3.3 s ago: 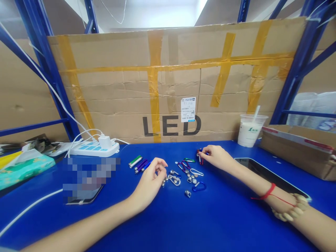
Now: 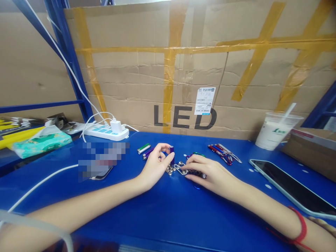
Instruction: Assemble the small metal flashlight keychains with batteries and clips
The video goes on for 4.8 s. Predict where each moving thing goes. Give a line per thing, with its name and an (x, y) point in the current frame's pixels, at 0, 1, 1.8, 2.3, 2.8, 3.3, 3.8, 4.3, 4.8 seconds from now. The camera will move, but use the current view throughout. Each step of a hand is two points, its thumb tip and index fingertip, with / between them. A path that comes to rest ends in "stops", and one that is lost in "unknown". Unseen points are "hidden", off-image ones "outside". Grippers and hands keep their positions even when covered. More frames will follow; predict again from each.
purple metal flashlight body: (172, 153) (173, 155) (173, 156) (175, 155) (178, 157) (178, 164) stops
left hand: (174, 153)/(172, 149) (176, 153)/(172, 150) (176, 152)/(176, 151) (177, 155)/(180, 152) (180, 159)/(183, 155) (184, 165)/(192, 164) (185, 165)/(191, 165) (179, 167)/(184, 169) (182, 163)/(184, 161)
right hand: (187, 176)/(179, 172) (187, 171)/(187, 173) (192, 164)/(190, 164) (190, 170)/(190, 171) (191, 162)/(189, 163) (195, 164)/(191, 165) (195, 164)/(190, 166) (197, 160)/(194, 160) (194, 165)/(190, 164)

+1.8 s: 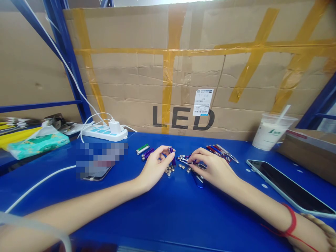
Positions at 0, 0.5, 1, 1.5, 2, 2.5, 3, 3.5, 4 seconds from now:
purple metal flashlight body: (172, 156) (174, 155) (176, 158) (177, 164) (177, 165) (177, 165) (178, 163) (179, 165) (180, 167)
left hand: (175, 152)/(175, 152) (176, 156)/(178, 152) (178, 160)/(182, 156) (183, 165)/(190, 164) (183, 165)/(190, 166) (177, 167)/(183, 170) (181, 163)/(183, 161) (183, 165)/(184, 165) (184, 170)/(184, 168)
right hand: (191, 164)/(188, 165) (188, 171)/(188, 171) (189, 163)/(188, 163) (193, 165)/(189, 165) (193, 165)/(189, 166) (196, 160)/(193, 160) (192, 165)/(189, 165) (195, 165)/(192, 165) (192, 171)/(188, 169)

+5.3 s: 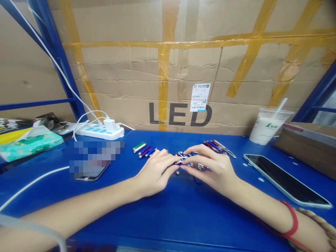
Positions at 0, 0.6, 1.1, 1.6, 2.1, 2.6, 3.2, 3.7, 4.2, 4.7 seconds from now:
purple metal flashlight body: (178, 162) (178, 162) (179, 164) (178, 162) (178, 159) (177, 165) (193, 152) (194, 152) (186, 157) (166, 151)
left hand: (177, 164)/(182, 163) (177, 163)/(185, 166) (180, 165)/(187, 168) (177, 162)/(182, 162) (173, 166)/(177, 165) (177, 165)/(177, 161) (171, 155)/(172, 146) (172, 158)/(174, 151) (179, 166)/(184, 152) (171, 152)/(176, 147)
right hand: (185, 165)/(184, 163) (188, 165)/(183, 161) (189, 165)/(183, 163) (184, 163)/(184, 162) (184, 163)/(183, 159) (179, 170)/(176, 160) (184, 158)/(184, 157) (183, 158)/(183, 154) (186, 153)/(177, 145) (180, 175)/(176, 171)

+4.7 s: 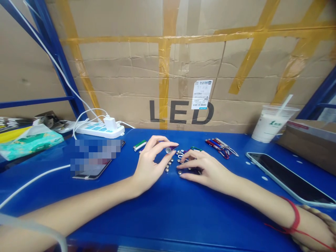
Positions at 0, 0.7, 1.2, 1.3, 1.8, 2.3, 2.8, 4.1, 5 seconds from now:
purple metal flashlight body: (168, 150) (175, 154) (176, 159) (176, 159) (175, 156) (172, 155) (173, 155) (178, 161) (177, 164)
silver button battery: (180, 172) (185, 155) (181, 158) (181, 158) hidden hidden hidden hidden hidden
left hand: (173, 150)/(178, 145) (177, 156)/(182, 151) (179, 161)/(185, 156) (178, 160)/(184, 156) (177, 157)/(182, 155) (175, 155)/(180, 156) (175, 156)/(180, 155) (183, 165)/(185, 159) (183, 166)/(184, 163)
right hand: (182, 174)/(177, 170) (187, 159)/(184, 158) (190, 162)/(181, 162) (189, 162)/(181, 162) (187, 160)/(185, 154) (190, 165)/(191, 168) (193, 166)/(192, 163) (192, 158)/(189, 158) (188, 167)/(185, 168)

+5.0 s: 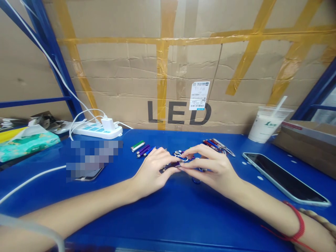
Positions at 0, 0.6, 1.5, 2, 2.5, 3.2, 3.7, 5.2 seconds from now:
purple metal flashlight body: (174, 165) (169, 153) (172, 157) (173, 161) (172, 161) (162, 149) (165, 149) (173, 157)
silver button battery: hidden (179, 163) (181, 156) (180, 160) hidden hidden hidden hidden
left hand: (180, 167)/(181, 163) (173, 155)/(174, 154) (176, 159)/(177, 157) (178, 164)/(180, 161) (177, 163)/(180, 161) (168, 148)/(172, 149) (170, 150)/(173, 151) (177, 159)/(180, 156)
right hand: (185, 167)/(182, 168) (183, 165)/(182, 165) (182, 157)/(182, 160) (180, 161)/(182, 162) (184, 164)/(180, 162) (183, 166)/(178, 152) (179, 176)/(173, 157) (188, 155)/(176, 151)

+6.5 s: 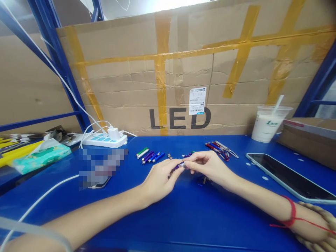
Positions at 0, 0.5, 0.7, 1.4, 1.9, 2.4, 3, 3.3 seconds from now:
purple metal flashlight body: (177, 167) (170, 160) (170, 159) (174, 161) (175, 162) (177, 165) stops
left hand: (183, 168)/(187, 164) (177, 158)/(179, 160) (176, 158)/(177, 159) (177, 160)/(181, 163) (180, 163)/(183, 165) (184, 169)/(186, 165) stops
right hand: (184, 165)/(184, 167) (189, 154)/(187, 157) (188, 156)/(187, 159) (190, 168)/(188, 169) (191, 171)/(190, 172) (190, 160)/(185, 160) (189, 169)/(183, 168) (187, 171)/(183, 169)

